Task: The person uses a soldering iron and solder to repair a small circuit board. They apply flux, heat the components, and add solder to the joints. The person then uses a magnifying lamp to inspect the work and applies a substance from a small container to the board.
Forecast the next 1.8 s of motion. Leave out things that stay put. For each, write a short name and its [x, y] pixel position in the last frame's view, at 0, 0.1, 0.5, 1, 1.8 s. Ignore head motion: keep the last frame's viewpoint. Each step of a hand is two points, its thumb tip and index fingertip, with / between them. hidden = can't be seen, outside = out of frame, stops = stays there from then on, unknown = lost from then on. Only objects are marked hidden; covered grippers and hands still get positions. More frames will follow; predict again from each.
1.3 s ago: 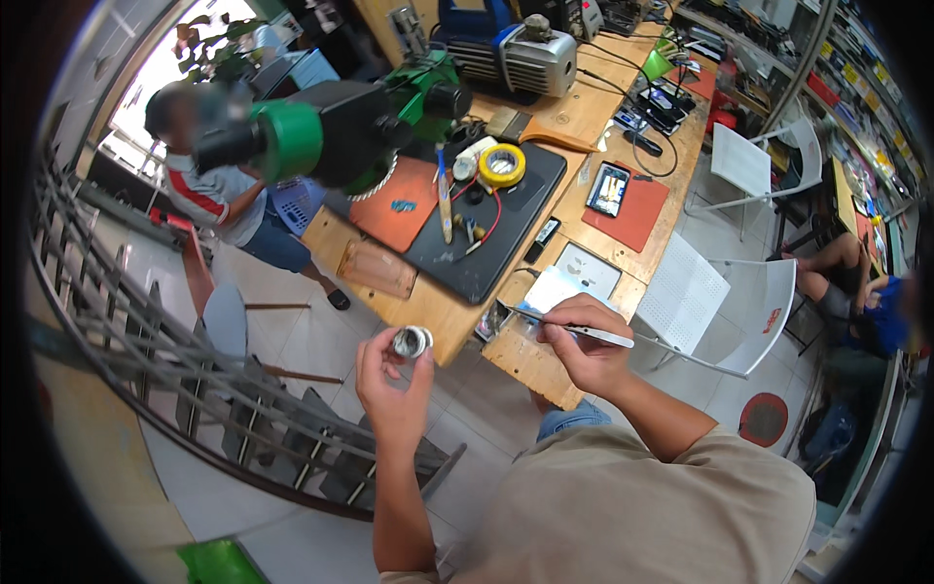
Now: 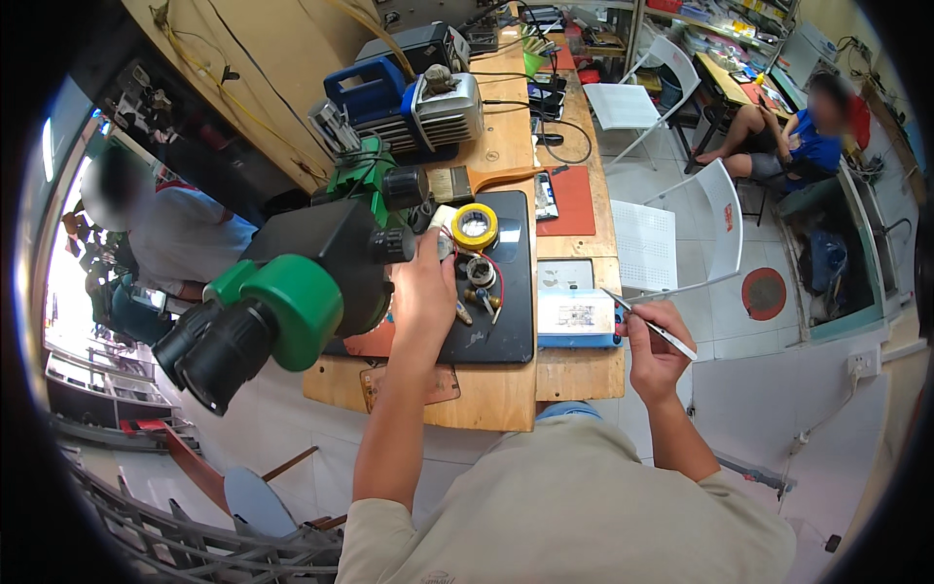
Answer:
metal tweezers: [652, 326] [652, 317] [618, 269] [616, 266] [518, 388]
small round container: [442, 245] [441, 246] [475, 275] [479, 274] [481, 270]
left hand: [444, 260]/[430, 234] [444, 257]/[430, 231] [477, 293]/[461, 266] [483, 297]/[473, 262] [403, 331]/[393, 318]
right hand: [629, 321]/[631, 309] [628, 311]/[629, 298] [595, 269]/[595, 256] [594, 268]/[594, 255] [499, 378]/[489, 371]

